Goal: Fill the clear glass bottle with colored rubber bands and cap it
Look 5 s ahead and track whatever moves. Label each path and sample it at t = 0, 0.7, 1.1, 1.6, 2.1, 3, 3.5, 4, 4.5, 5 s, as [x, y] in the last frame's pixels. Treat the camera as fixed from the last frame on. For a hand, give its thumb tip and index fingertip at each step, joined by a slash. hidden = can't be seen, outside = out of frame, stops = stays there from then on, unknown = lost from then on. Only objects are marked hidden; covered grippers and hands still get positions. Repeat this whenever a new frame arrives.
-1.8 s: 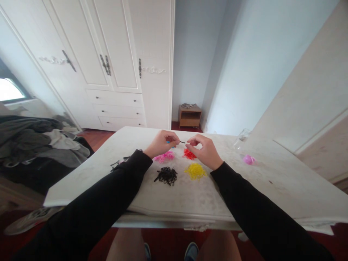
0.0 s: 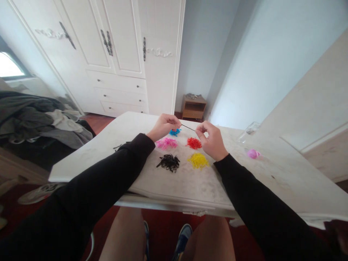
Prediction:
black rubber band: [188, 128] [175, 157] hidden hidden hidden hidden hidden hidden hidden hidden
black rubber band: hidden hidden hidden hidden [133, 145] [138, 146] [169, 157] hidden hidden hidden
left hand: [180, 126]/[179, 126] [176, 122]/[175, 123] [177, 123]/[175, 125] [171, 118]/[169, 120] [125, 144]/[122, 142] [137, 150]/[135, 148] [170, 157]/[170, 158] [129, 138]/[129, 138] [135, 146]/[137, 144] [130, 140]/[129, 142]
right hand: [198, 131]/[200, 135] [176, 156]/[178, 160] [177, 155]/[177, 158] [190, 141]/[188, 143] [192, 141]/[190, 142] [193, 142]/[190, 144] stops

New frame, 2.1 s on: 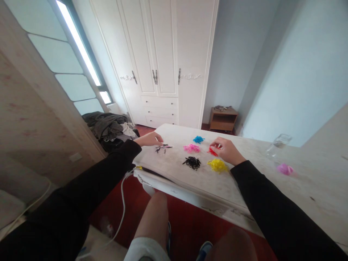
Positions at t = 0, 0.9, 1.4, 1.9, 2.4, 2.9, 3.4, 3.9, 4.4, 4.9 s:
black rubber band: [168, 147] [171, 147] [193, 158] hidden hidden hidden hidden hidden hidden hidden
black rubber band: hidden hidden hidden hidden hidden [165, 145] [165, 144] [182, 154] hidden hidden
left hand: [163, 146]/[162, 144] [171, 149]/[169, 148] [193, 158]/[193, 158] [166, 141]/[166, 142] [169, 148]/[170, 147] [166, 143]/[165, 144] [164, 147]/[163, 145] [182, 156]/[181, 155] [178, 150]/[179, 151] [164, 152]/[165, 149]

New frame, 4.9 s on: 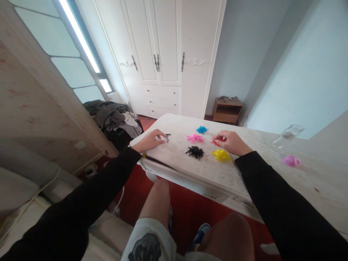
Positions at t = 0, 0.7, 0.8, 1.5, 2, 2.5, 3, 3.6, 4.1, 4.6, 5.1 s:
black rubber band: hidden hidden hidden hidden hidden [169, 143] [181, 147] [186, 148] hidden hidden hidden
left hand: [166, 142]/[167, 138] [167, 139]/[167, 139] [167, 139]/[167, 139] [168, 134]/[168, 135] [184, 139]/[182, 138] [171, 132]/[170, 132] [180, 149]/[182, 148] [185, 147]/[186, 150] [185, 139]/[185, 140] [178, 129]/[179, 129] [168, 138]/[170, 136]

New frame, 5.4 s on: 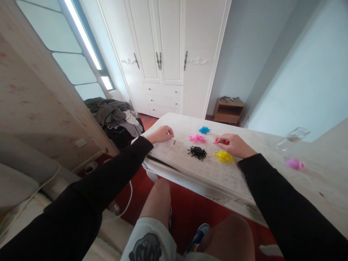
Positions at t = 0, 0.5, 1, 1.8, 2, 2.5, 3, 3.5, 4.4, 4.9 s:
black rubber band: [174, 142] [178, 141] [196, 138] stops
blue rubber band: hidden hidden hidden hidden [177, 138] [198, 136] [204, 137] [199, 131] [198, 128] hidden
left hand: [172, 137]/[172, 138] [174, 142]/[179, 141] [192, 132]/[192, 133] [170, 141]/[170, 142] [177, 137]/[176, 139] [198, 139]/[197, 137] [204, 139]/[202, 138] [199, 135]/[199, 133] [197, 128]/[198, 128] [193, 140]/[193, 140]

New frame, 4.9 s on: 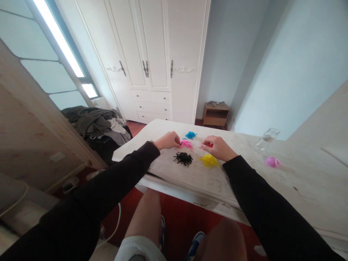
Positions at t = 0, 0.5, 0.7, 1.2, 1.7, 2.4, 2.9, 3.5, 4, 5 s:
clear glass bottle: [267, 140] [267, 140] [267, 140] [267, 140] [267, 140] [265, 138] [205, 127] [195, 123] [197, 129] [198, 135]
bunch of yellow rubber bands: hidden hidden hidden hidden hidden hidden hidden hidden [210, 156] [211, 136]
left hand: [179, 146]/[180, 146] [179, 144]/[181, 144] [179, 143]/[180, 143] [183, 148]/[183, 148] [186, 143]/[183, 147] [190, 121]/[188, 126] [204, 137]/[204, 123] [197, 128]/[197, 121] [199, 133]/[201, 126] [202, 140]/[206, 133]
right hand: [203, 146]/[203, 148] [202, 147]/[202, 149] [202, 146]/[202, 148] [202, 147]/[203, 149] [205, 143]/[206, 146] [262, 134]/[272, 126] [210, 129]/[218, 120] [212, 154]/[211, 151] [212, 158]/[208, 157] [208, 138]/[212, 137]

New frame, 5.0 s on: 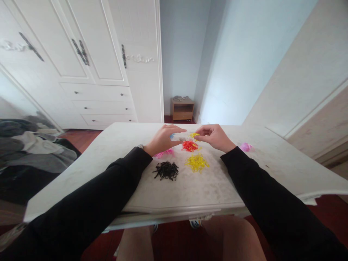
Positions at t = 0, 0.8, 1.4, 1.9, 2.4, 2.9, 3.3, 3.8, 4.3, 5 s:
clear glass bottle: [179, 136] [180, 135] [181, 128] [175, 125] [176, 126] [176, 126] [176, 126] [177, 126] [177, 126] [180, 133]
bunch of yellow rubber bands: [194, 135] [191, 135] [186, 126] [175, 137] [175, 138] [174, 140] hidden hidden hidden hidden
yellow rubber band: hidden hidden hidden hidden hidden [192, 150] [191, 150] [190, 151] [187, 154] [194, 130]
left hand: [184, 141]/[187, 132] [185, 140]/[186, 130] [184, 132]/[183, 124] [180, 127]/[176, 121] [181, 128]/[177, 122] [181, 128]/[177, 122] [182, 129]/[178, 122] [182, 130]/[178, 123] [183, 130]/[179, 123] [184, 135]/[185, 127]
right hand: [192, 138]/[195, 136] [194, 138]/[194, 133] [201, 125]/[200, 124] [197, 149]/[198, 150] [198, 149]/[198, 151] [194, 151]/[195, 152] [194, 151]/[196, 152] [193, 151]/[196, 153] [190, 155]/[190, 156] [193, 132]/[196, 133]

